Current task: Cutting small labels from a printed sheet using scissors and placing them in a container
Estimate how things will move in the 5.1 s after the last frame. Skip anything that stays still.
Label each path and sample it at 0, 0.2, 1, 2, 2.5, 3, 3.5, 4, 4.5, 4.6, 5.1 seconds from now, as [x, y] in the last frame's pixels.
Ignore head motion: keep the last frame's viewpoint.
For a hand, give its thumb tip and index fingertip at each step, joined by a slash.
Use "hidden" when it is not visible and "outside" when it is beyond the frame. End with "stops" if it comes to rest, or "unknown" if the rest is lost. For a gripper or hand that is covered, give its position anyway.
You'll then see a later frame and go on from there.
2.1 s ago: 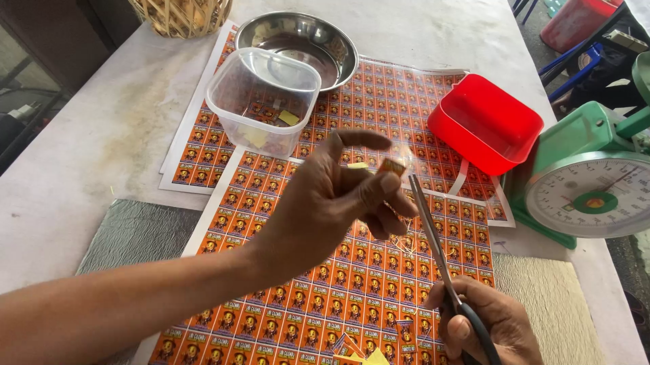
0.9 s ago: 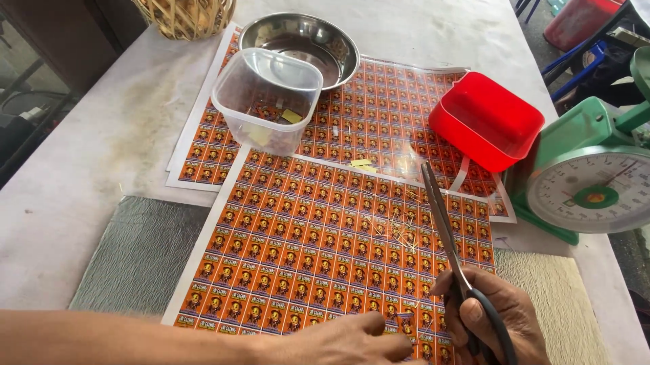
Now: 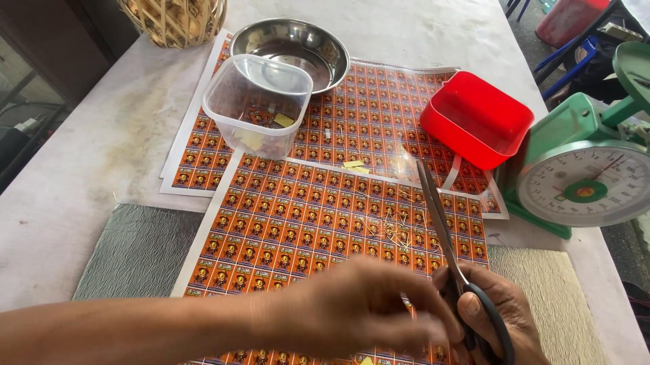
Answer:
black-handled scissors: [455, 271] [449, 276] [433, 282] [452, 262] [454, 259] [435, 273] [427, 278] stops
small orange label: hidden [388, 235] [390, 230] [387, 228] [384, 220] [384, 227] stops
left hand: [432, 324]/[444, 333] [391, 221]/[401, 226] [386, 233]/[391, 214] [386, 230]/[389, 245] [382, 221]/[389, 243] [383, 226]/[383, 245] [385, 229]/[390, 238] [385, 226]/[392, 238] [388, 230]/[396, 245] stops
right hand: [462, 296]/[432, 287] [454, 304]/[425, 293] [438, 318]/[413, 302] [439, 302]/[419, 277] [454, 301]/[429, 279] [445, 311]/[420, 300] [437, 319]/[415, 309] [432, 320]/[416, 310] stops

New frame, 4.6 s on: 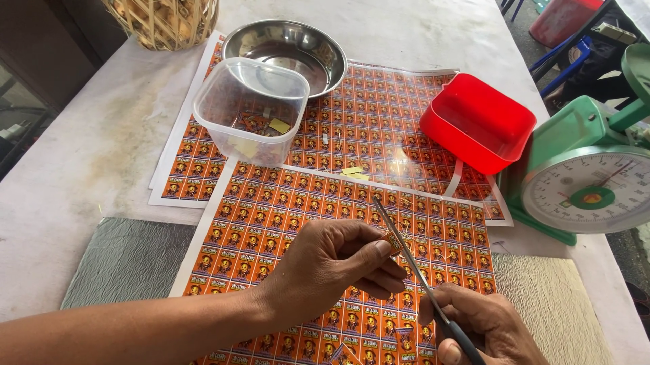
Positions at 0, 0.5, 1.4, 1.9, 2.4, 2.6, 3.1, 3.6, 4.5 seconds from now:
left hand: [391, 246]/[399, 262] [389, 246]/[400, 261] [391, 247]/[400, 264] [392, 249]/[400, 264] [390, 248]/[400, 262] [391, 249]/[400, 263] [390, 248]/[399, 260] [388, 251]/[394, 252] [388, 242]/[386, 266]

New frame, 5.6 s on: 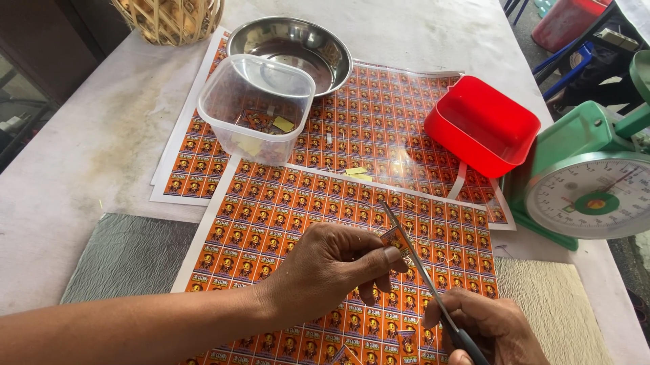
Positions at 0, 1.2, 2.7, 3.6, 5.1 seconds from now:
black-handled scissors: [438, 299] [438, 300] [439, 300] [438, 300] [462, 283]
small orange label: [395, 241] [396, 243] [397, 242] [396, 243] [400, 270]
left hand: [400, 257]/[403, 276] [399, 257]/[403, 277] [399, 258]/[405, 276] [399, 257]/[403, 277] [394, 282]/[390, 295]
right hand: [445, 345]/[426, 332] [440, 338]/[426, 333] [445, 342]/[427, 334] [441, 341]/[429, 332] [461, 333]/[446, 300]

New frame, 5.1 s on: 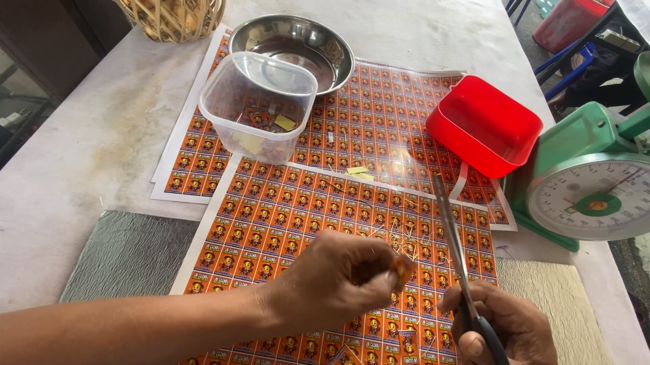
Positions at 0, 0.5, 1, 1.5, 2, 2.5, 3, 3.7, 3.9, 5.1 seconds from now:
black-handled scissors: [463, 284] [458, 286] [445, 294] [437, 298] stops
small orange label: [402, 270] [396, 261] [391, 252] [381, 245] [395, 239] [395, 243] stops
left hand: [395, 281]/[392, 295] [410, 296]/[401, 294] [392, 238]/[397, 254] [386, 234]/[390, 242] [393, 240]/[399, 246] [397, 244]/[406, 260] stops
right hand: [463, 334]/[447, 301] [455, 332]/[435, 311] [447, 336]/[426, 319] [439, 345]/[424, 328] [440, 335]/[424, 324] [439, 341]/[423, 324] [441, 346]/[423, 322] [446, 349]/[422, 326] [447, 347]/[423, 325] [449, 347]/[429, 331]

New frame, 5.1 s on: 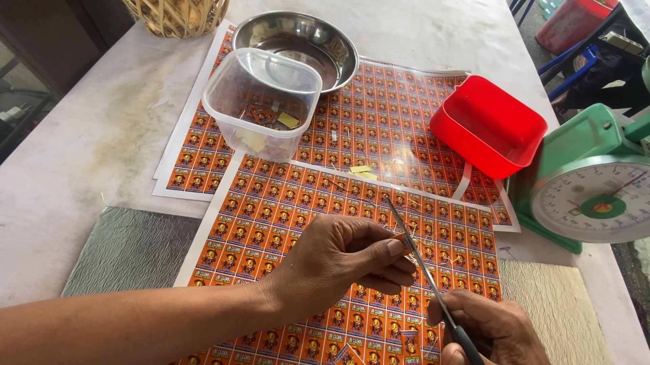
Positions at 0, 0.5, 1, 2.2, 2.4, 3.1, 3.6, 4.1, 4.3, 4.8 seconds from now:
small orange label: [402, 243] [402, 245] [399, 245] [388, 239] [397, 241] stops
left hand: [400, 246]/[412, 257] [400, 247]/[413, 257] [398, 248]/[410, 258] [399, 250]/[400, 239] [401, 249]/[405, 251] [403, 249]/[409, 263] [407, 252]/[411, 272] stops
right hand: [451, 348]/[431, 332] [438, 339]/[431, 334] [433, 339]/[431, 324] [447, 335]/[430, 324] [446, 337]/[428, 326] [451, 342]/[429, 329] [442, 345]/[425, 330] stops

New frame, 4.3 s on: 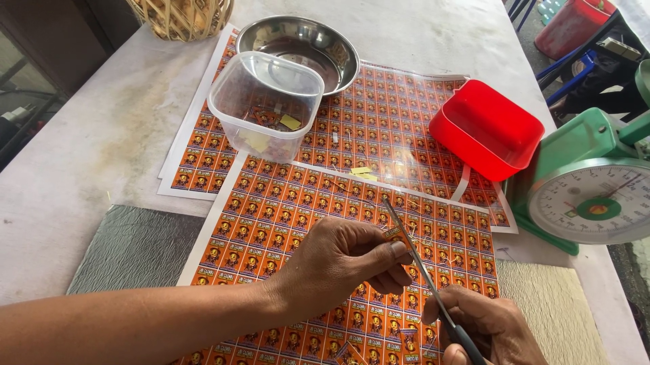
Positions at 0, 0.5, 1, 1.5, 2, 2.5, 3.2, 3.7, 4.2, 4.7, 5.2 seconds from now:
left hand: [407, 249]/[412, 272] [407, 248]/[415, 269] [406, 250]/[415, 270] [404, 248]/[414, 267] [405, 250]/[415, 268] [406, 252]/[415, 267] [406, 251]/[417, 266] [402, 243]/[412, 260] stops
right hand: [441, 339]/[423, 326] [439, 340]/[422, 325] [439, 338]/[423, 326] [443, 340]/[423, 325] [441, 337]/[422, 327] [440, 337]/[423, 324] [444, 348]/[425, 326] [440, 340]/[426, 325] [442, 336]/[426, 323] [448, 333]/[428, 323] [441, 332]/[433, 310]

